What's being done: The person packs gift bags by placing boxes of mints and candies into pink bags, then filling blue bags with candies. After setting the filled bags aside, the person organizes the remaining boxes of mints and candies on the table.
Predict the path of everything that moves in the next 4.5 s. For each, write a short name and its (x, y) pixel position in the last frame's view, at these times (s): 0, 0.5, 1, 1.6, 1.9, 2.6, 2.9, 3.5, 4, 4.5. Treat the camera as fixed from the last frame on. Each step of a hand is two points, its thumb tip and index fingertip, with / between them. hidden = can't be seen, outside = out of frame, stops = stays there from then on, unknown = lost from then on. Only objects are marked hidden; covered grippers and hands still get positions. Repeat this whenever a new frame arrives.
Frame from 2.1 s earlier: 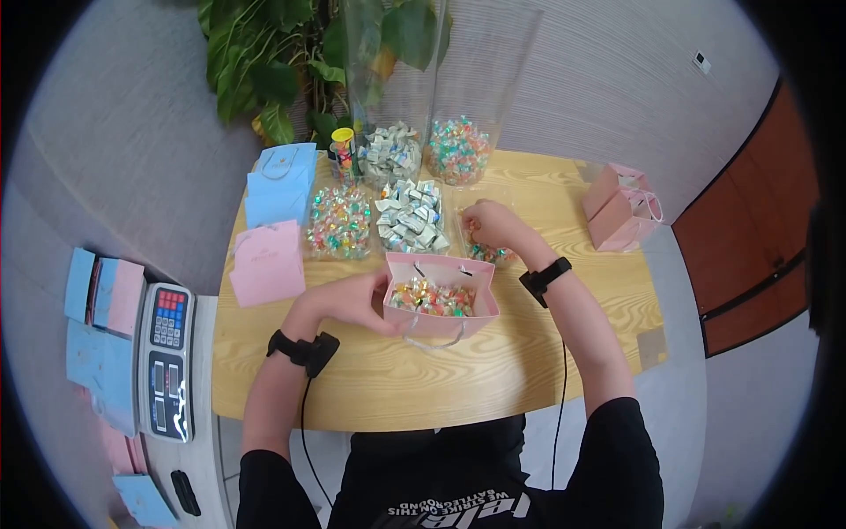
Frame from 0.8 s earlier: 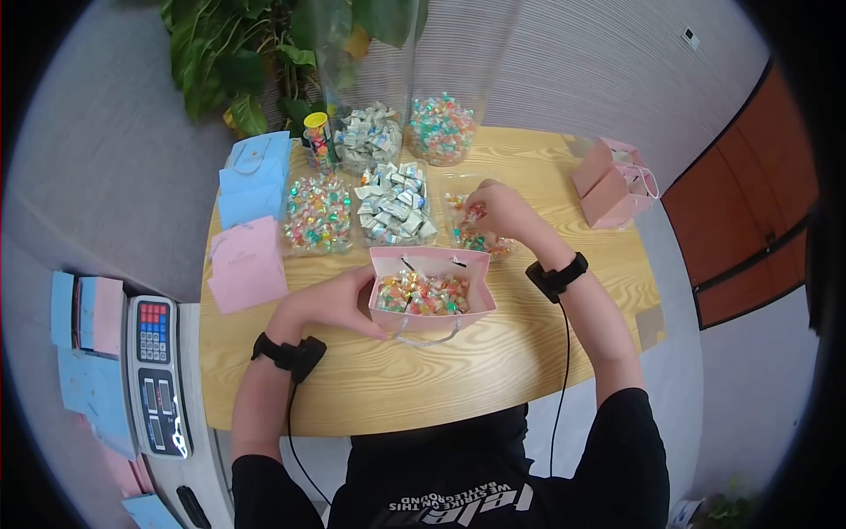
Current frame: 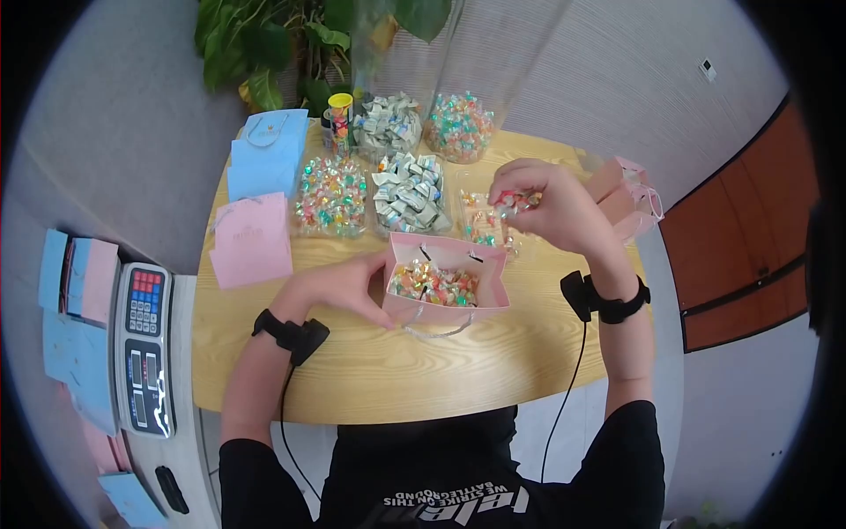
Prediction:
pink gift bag: (443, 283) (432, 285) (430, 291) (447, 284) (456, 285) (459, 300) (459, 304) (612, 288) (649, 262) (644, 249)
handful of colorful candies: (517, 201) (432, 276) hidden hidden hidden hidden hidden hidden hidden hidden
left hand: (388, 329)/(407, 265) (389, 329)/(407, 268) (390, 328)/(408, 267) (392, 328)/(407, 240) (408, 313)/(411, 241) (419, 294)/(413, 275) (421, 294)/(411, 281) (595, 274)/(584, 257) (647, 263)/(640, 236) (620, 273)/(612, 261)
right hand: (511, 217)/(498, 200) (447, 283)/(420, 272) (447, 299)/(437, 293) (513, 286)/(502, 222) (492, 312)/(483, 229) (476, 292)/(472, 268) (473, 287)/(469, 270) (627, 273)/(623, 260) (660, 258)/(664, 243) (637, 272)/(642, 258)

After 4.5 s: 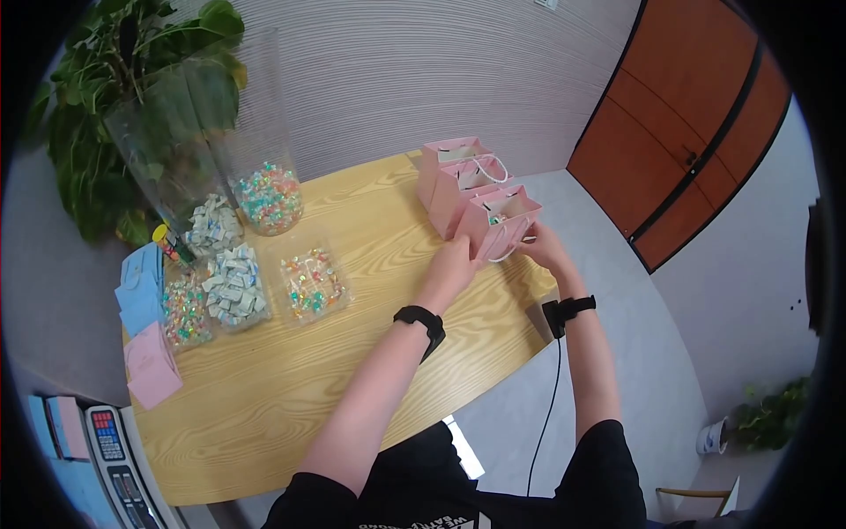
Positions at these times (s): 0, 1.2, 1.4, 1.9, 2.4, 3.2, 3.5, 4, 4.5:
pink gift bag: (152, 365) (152, 365) (152, 365) (152, 365) (149, 370) (119, 384) (136, 347) (175, 296) (167, 303)
left hand: (480, 262)/(467, 254) (280, 414)/(266, 402) (284, 414)/(279, 396) (235, 403)/(232, 396) (146, 402)/(128, 386) (99, 412)/(91, 408) (104, 373)/(93, 362) (132, 302)/(136, 283) (118, 295)/(139, 267)
right hand: (512, 246)/(515, 228) (292, 403)/(285, 387) (296, 402)/(287, 385) (252, 404)/(244, 385) (176, 405)/(173, 376) (142, 415)/(136, 396) (159, 365)/(148, 313) (207, 298)/(199, 290) (212, 341)/(206, 336)

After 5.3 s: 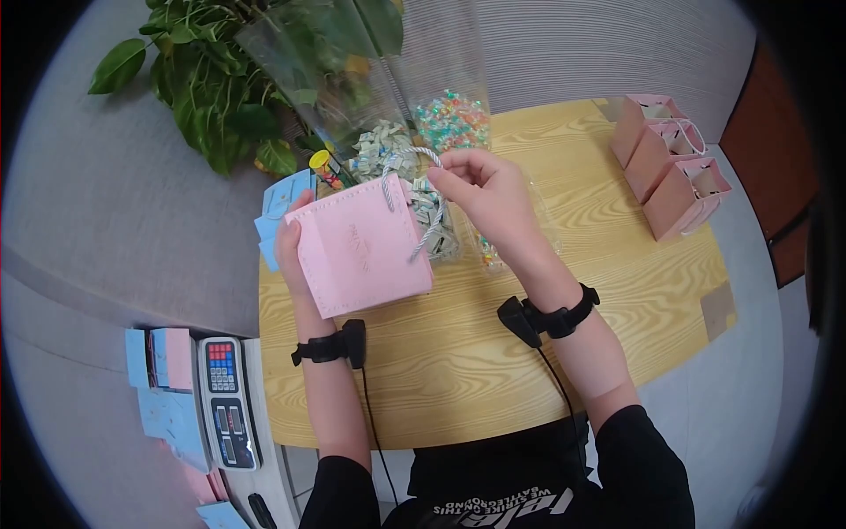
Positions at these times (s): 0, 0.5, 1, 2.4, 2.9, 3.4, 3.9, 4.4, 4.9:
pink gift bag: (362, 246) (362, 240) (400, 236) (328, 329) (366, 350) (371, 327) (370, 325) (367, 320) (357, 324)
handful of white wrapped mints: hidden hidden hidden hidden hidden (398, 226) (397, 207) (357, 235) hidden
left hand: (287, 221)/(304, 196) (294, 214)/(315, 190) (332, 209)/(336, 178) (271, 308)/(300, 292) (311, 311)/(334, 304) (316, 317)/(337, 298) stops
right hand: (428, 177)/(429, 173) (416, 222)/(411, 219) (407, 271)/(379, 218) (407, 230)/(401, 200) (396, 260)/(391, 221) (402, 243)/(395, 219) (396, 219)/(399, 202) (357, 248)/(353, 231) (368, 306)/(365, 297)

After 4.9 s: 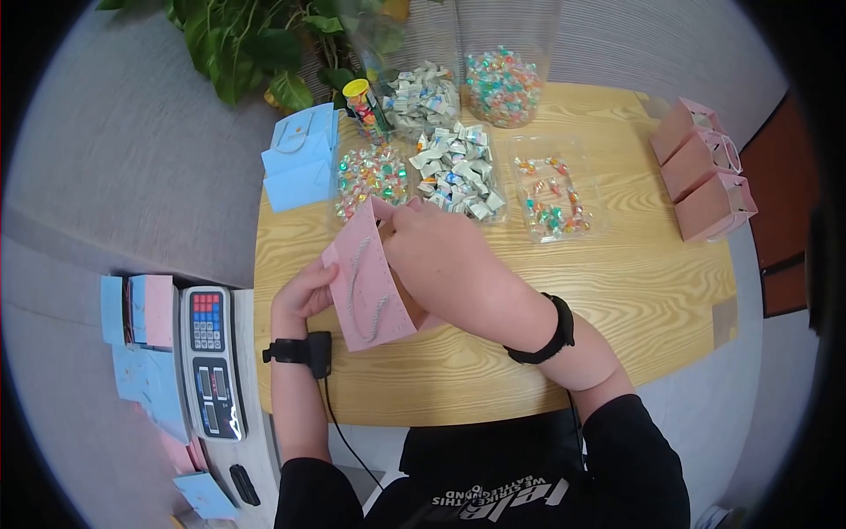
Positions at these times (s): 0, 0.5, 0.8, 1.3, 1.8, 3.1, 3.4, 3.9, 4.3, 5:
pink gift bag: (374, 280) (374, 279) (373, 278) (390, 277) (389, 278) (392, 276) (380, 278) (374, 287) (375, 285) (396, 283)
handful of white wrapped mints: hidden hidden hidden hidden (442, 185) (435, 173) (391, 242) hidden hidden hidden
right hand: (409, 260)/(404, 249) (378, 296)/(370, 275) (411, 300)/(387, 284) (442, 214)/(438, 166) (445, 210)/(441, 177) (427, 180)/(419, 166) (414, 261)/(396, 250) (380, 316)/(367, 299) (399, 310)/(385, 294) (436, 209)/(433, 162)

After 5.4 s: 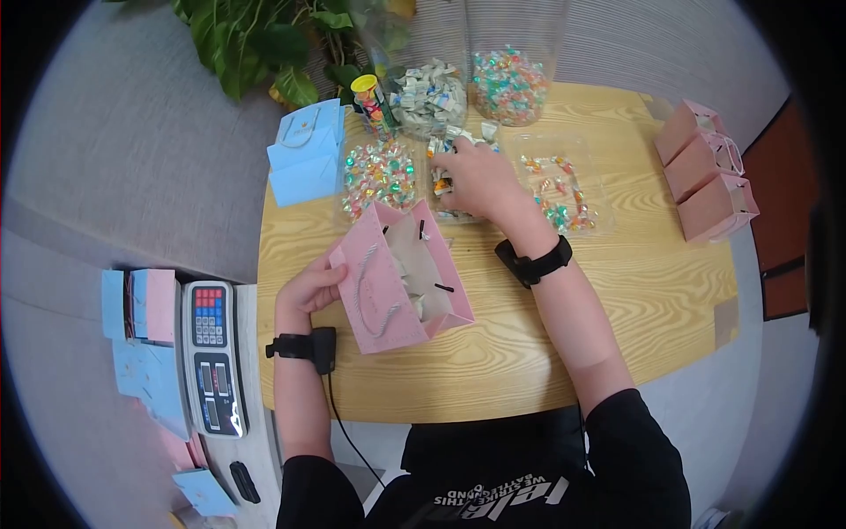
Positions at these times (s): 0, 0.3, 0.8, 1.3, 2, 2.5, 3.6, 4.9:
pink gift bag: (399, 276) (395, 276) (390, 267) (389, 273) (383, 273) (386, 276) (394, 270) (380, 274)
handful of white wrapped mints: (444, 183) (444, 183) (450, 151) (413, 206) (405, 252) (402, 270) (400, 267) hidden
handful of white wrapped mints: hidden hidden hidden hidden hidden hidden (451, 181) (384, 271)
right hand: (449, 197)/(439, 164) (455, 191)/(443, 177) (447, 166)/(437, 142) (417, 226)/(393, 195) (374, 315)/(364, 284) (418, 292)/(395, 278) (463, 181)/(453, 168) (398, 284)/(370, 265)

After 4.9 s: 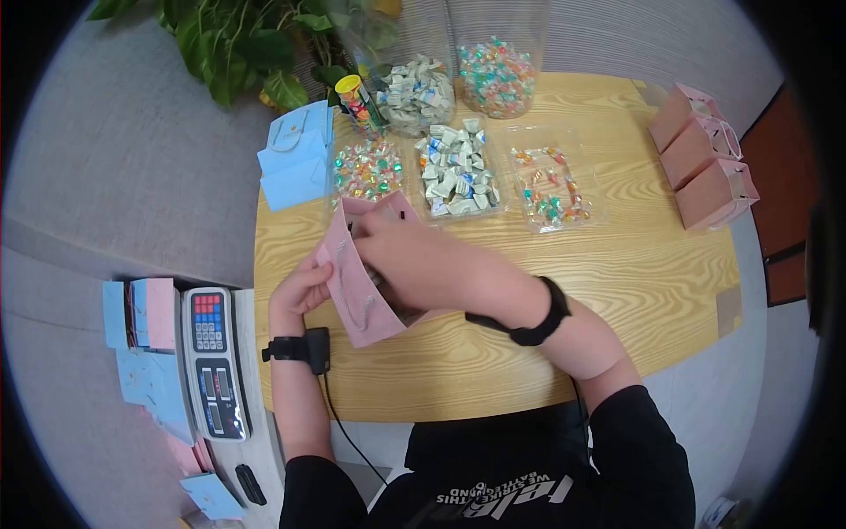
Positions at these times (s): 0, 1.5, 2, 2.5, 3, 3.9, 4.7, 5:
pink gift bag: (373, 274) (390, 267) (390, 266) (388, 267) (385, 270) stops
handful of white wrapped mints: hidden hidden (437, 181) (442, 187) (440, 158) (386, 270) hidden hidden
right hand: (388, 284)/(359, 266) (446, 188)/(429, 142) (453, 207)/(427, 159) (457, 197)/(437, 178) (451, 171)/(441, 143) (397, 286)/(360, 257) (393, 250)/(382, 245) (396, 248)/(371, 237)

